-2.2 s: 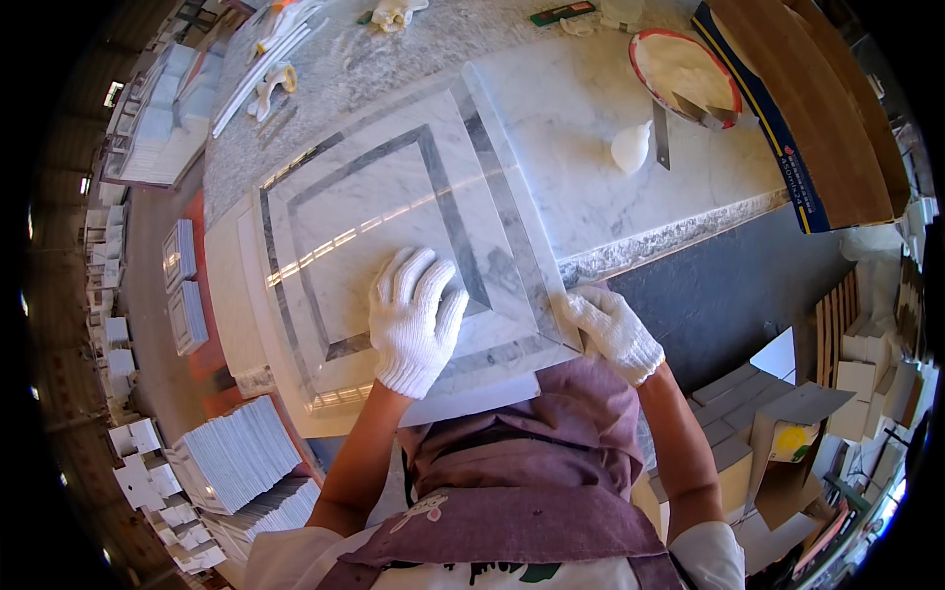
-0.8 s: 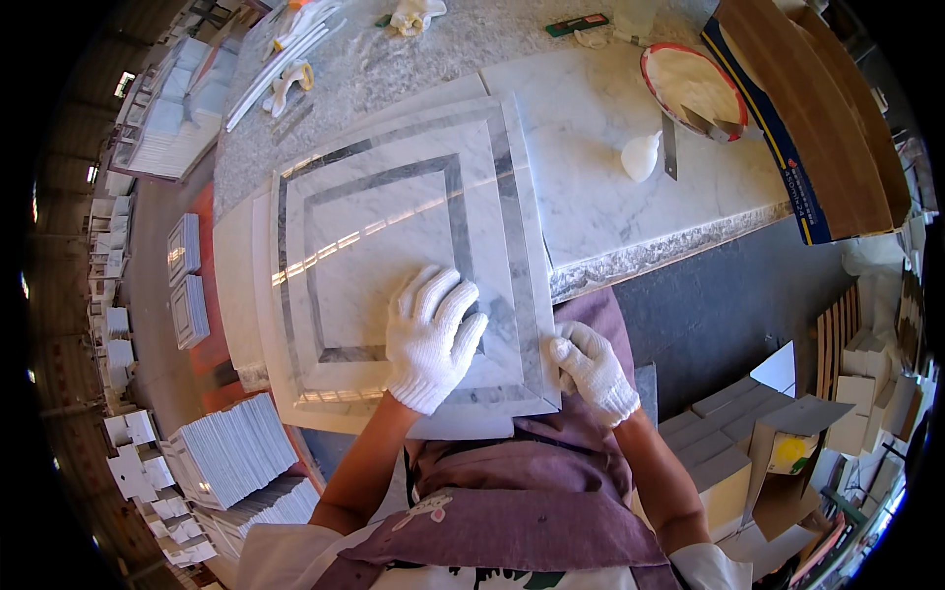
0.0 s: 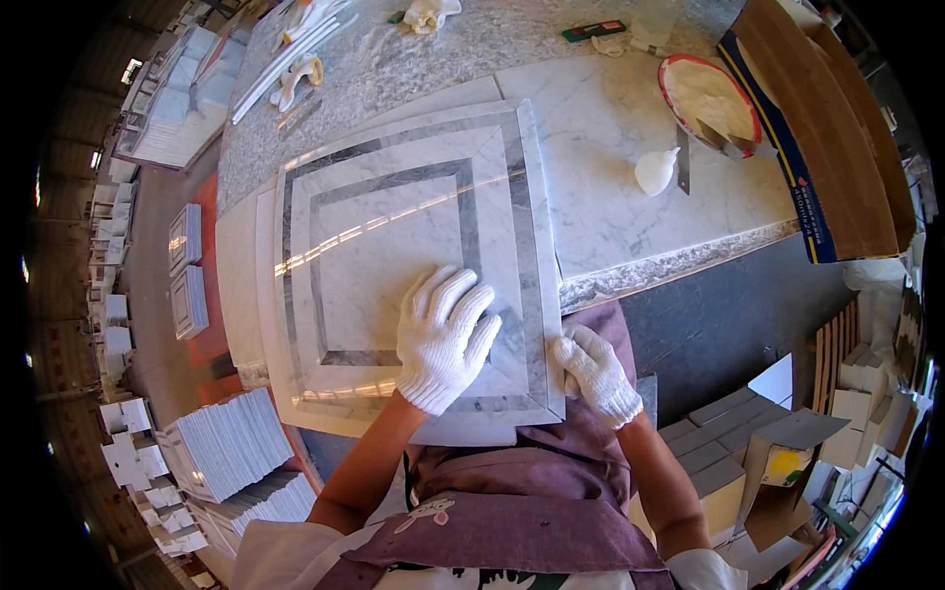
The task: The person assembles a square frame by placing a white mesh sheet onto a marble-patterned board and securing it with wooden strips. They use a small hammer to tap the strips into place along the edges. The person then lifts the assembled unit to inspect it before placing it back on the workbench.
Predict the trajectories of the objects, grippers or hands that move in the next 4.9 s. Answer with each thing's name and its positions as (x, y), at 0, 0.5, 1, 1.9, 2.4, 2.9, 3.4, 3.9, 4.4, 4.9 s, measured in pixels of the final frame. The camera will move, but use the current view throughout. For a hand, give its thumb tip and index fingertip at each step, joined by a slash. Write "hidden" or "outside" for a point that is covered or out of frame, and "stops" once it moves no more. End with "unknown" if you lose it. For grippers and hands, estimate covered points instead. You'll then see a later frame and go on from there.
right hand: (557, 339)/(544, 345) (562, 347)/(528, 351) (564, 352)/(523, 353) (566, 335)/(554, 329) (556, 333)/(534, 329) (561, 329)/(543, 324) (535, 379)/(521, 367) (552, 343)/(535, 339) (552, 331)/(532, 325) (589, 317)/(560, 304)

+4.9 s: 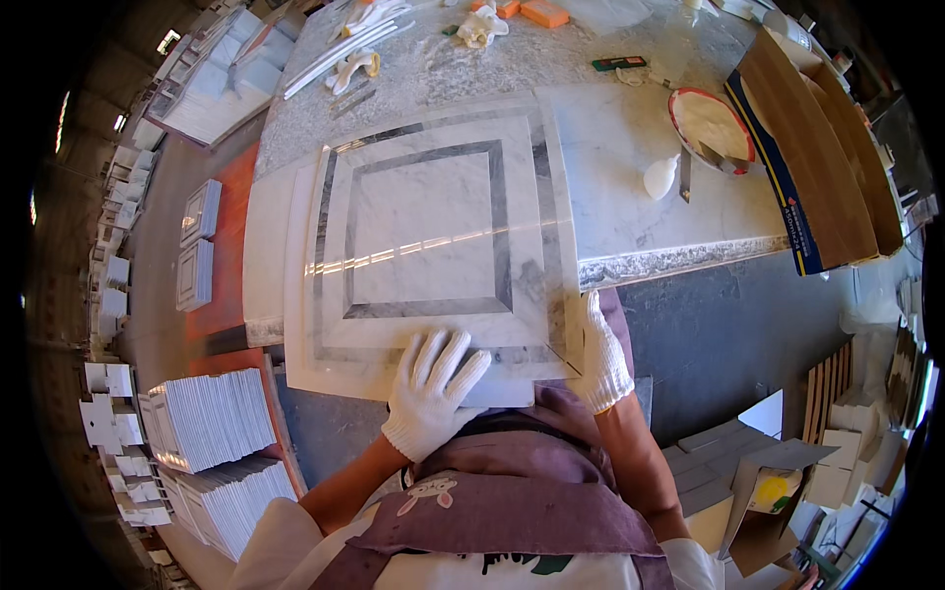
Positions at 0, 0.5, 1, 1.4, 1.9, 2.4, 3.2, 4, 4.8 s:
square marble tile with gray inlay borders and mesh backing: (425, 230) (427, 232) (425, 235) (424, 240) (419, 239) (405, 224) (216, 136) (101, 260) (92, 199)
left hand: (480, 407)/(481, 361) (480, 402)/(485, 359) (484, 400)/(486, 363) (484, 394)/(491, 364) (474, 393)/(485, 364) (498, 423)/(488, 360) (311, 328)/(279, 293) (135, 335)/(95, 309) (136, 307)/(112, 284)
right hand: (595, 308)/(569, 293) (578, 301)/(556, 296) (575, 309)/(560, 306) (571, 297)/(553, 296) (565, 289)/(544, 295) (568, 261)/(551, 273) (109, 152)/(167, 193) (84, 241)/(102, 190) (127, 289)/(85, 302)

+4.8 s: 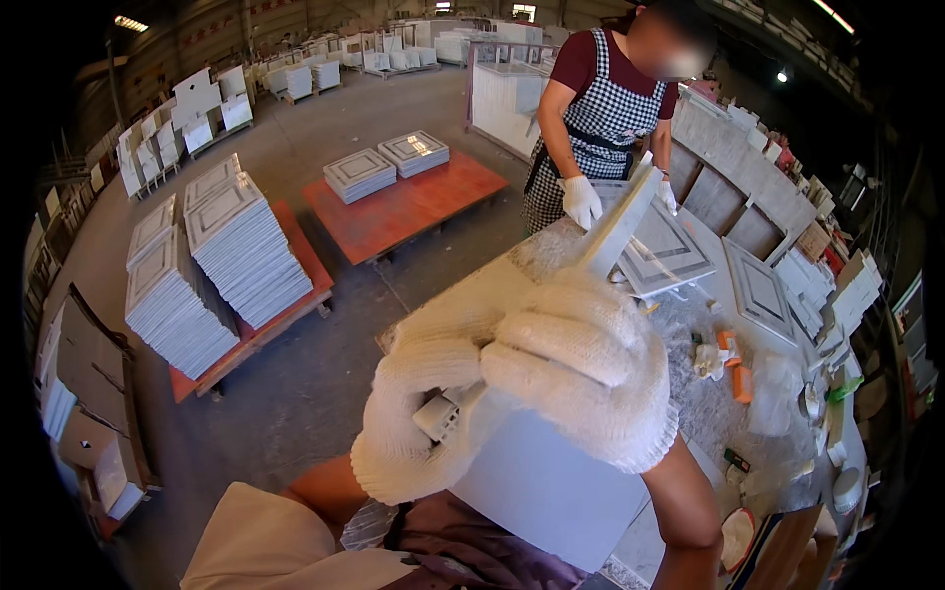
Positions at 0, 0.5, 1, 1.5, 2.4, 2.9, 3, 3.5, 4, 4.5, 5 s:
square marble tile with gray inlay borders and mesh backing: (573, 283) (578, 306) (601, 301) (596, 295) (578, 300) (592, 306) (592, 307) (569, 320) (568, 341) (559, 361) (511, 373)
left hand: (494, 391)/(490, 336) (512, 434)/(496, 350) (416, 394)/(426, 330) (441, 358)/(415, 304) (395, 339)/(353, 295) (416, 340)/(393, 288) (420, 334)/(397, 298) (429, 341)/(392, 304) (429, 336)/(392, 300) (438, 341)/(404, 304) (469, 358)/(441, 320)
right hand: (523, 398)/(494, 357) (534, 424)/(502, 396) (509, 424)/(495, 395) (457, 375)/(447, 355) (431, 346)/(433, 327) (481, 342)/(499, 288) (482, 337)/(500, 286) (490, 334)/(510, 283) (489, 341)/(512, 295) (496, 344)/(515, 293) (518, 355)/(529, 290)

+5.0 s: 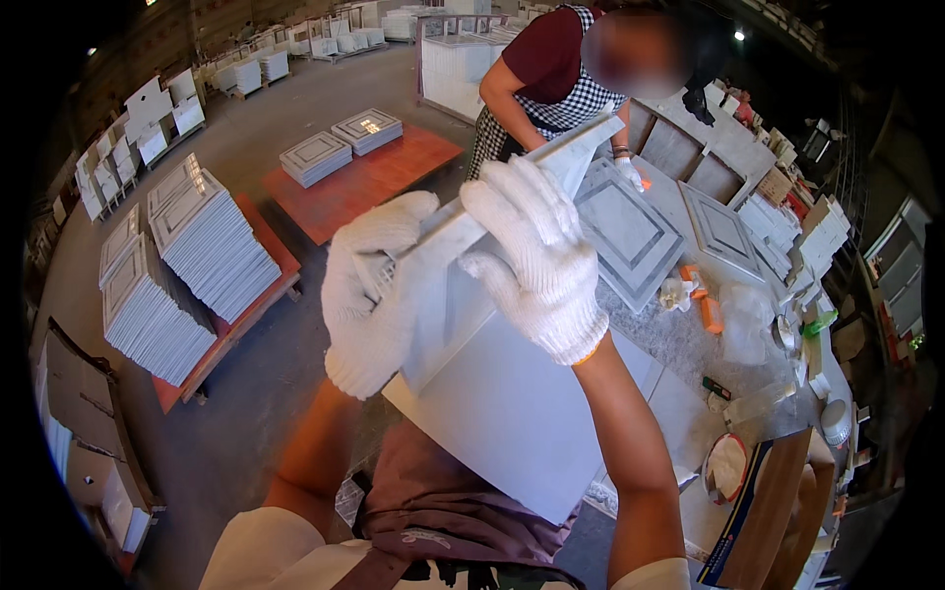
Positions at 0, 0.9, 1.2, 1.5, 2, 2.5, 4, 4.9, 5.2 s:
square marble tile with gray inlay borders and mesh backing: (470, 274) (511, 242) (500, 230) (492, 229) (532, 282) (517, 282) (492, 241) (504, 246) (517, 263)
left hand: (430, 261)/(402, 230) (471, 298)/(467, 266) (440, 284)/(424, 248) (436, 275)/(418, 246) (552, 385)/(569, 345) (578, 437)/(601, 387) (431, 283)/(406, 246) (394, 334)/(387, 317) (389, 342)/(384, 328)
right hand: (476, 265)/(477, 194) (496, 256)/(512, 231) (475, 256)/(479, 220) (474, 254)/(477, 212) (566, 240)/(596, 210) (573, 256)/(600, 231) (583, 139)/(609, 107) (574, 168)/(573, 165) (573, 206)/(567, 203)

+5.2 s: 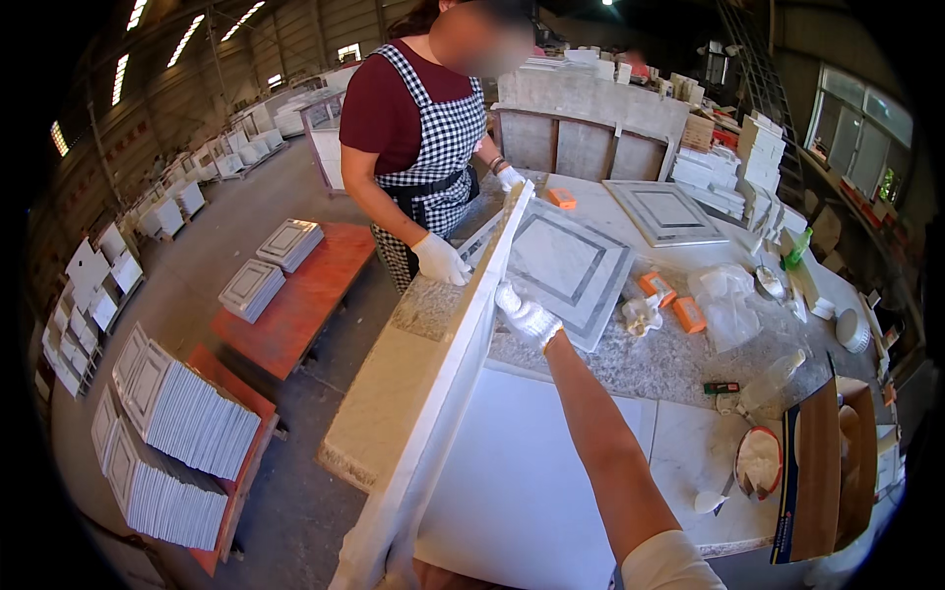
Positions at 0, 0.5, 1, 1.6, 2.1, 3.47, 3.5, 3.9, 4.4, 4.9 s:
square marble tile with gray inlay borders and mesh backing: (450, 386) (439, 403) (499, 428) (541, 475) (524, 481) (524, 482) (523, 482) (526, 479) stops
left hand: (359, 518)/(351, 501) (332, 520)/(329, 501) (307, 510)/(310, 491) (435, 418)/(425, 420) (449, 425)/(447, 430) (458, 426)/(459, 433) (458, 427)/(459, 433) (461, 424)/(457, 430) (493, 444)/(484, 412) (514, 457)/(507, 433)
right hand: (488, 290)/(484, 281) (515, 311)/(508, 301) (640, 389)/(635, 373) (659, 476)/(654, 489) (624, 482)/(625, 494) (626, 486)/(637, 478) (629, 485)/(641, 477) (588, 496)/(594, 470) (583, 500)/(589, 476) (689, 469)/(698, 434)

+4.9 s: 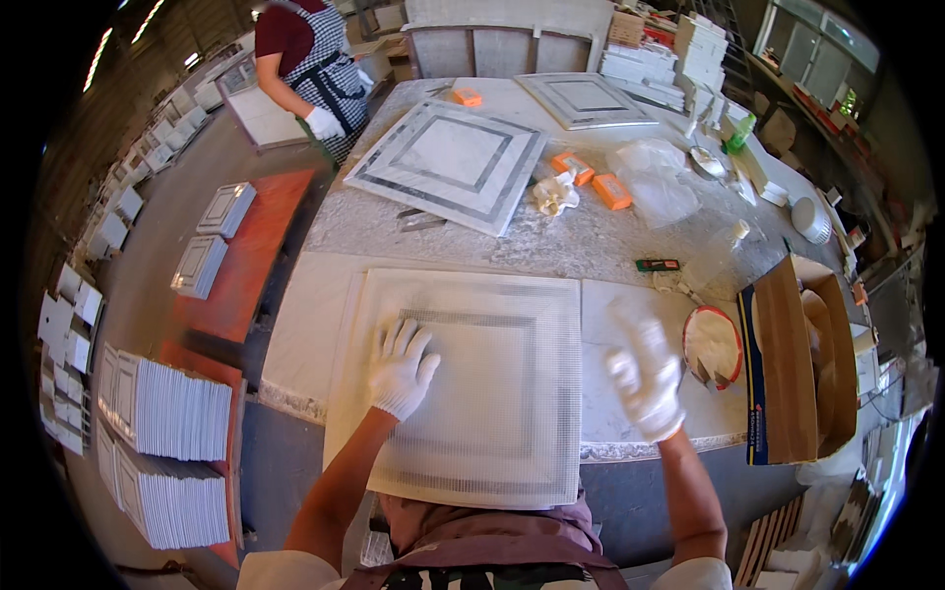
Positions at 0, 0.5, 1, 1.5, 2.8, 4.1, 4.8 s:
clear plastic bottle with white cap: (712, 261) (712, 261) (714, 264) (718, 263) (459, 257) (475, 231) (522, 244)
right hand: (612, 352)/(620, 309) (737, 271)/(762, 268) (708, 252)/(737, 246) (713, 245)/(739, 241) (459, 276)/(438, 245) (458, 248)/(436, 238) (508, 253)/(494, 245)

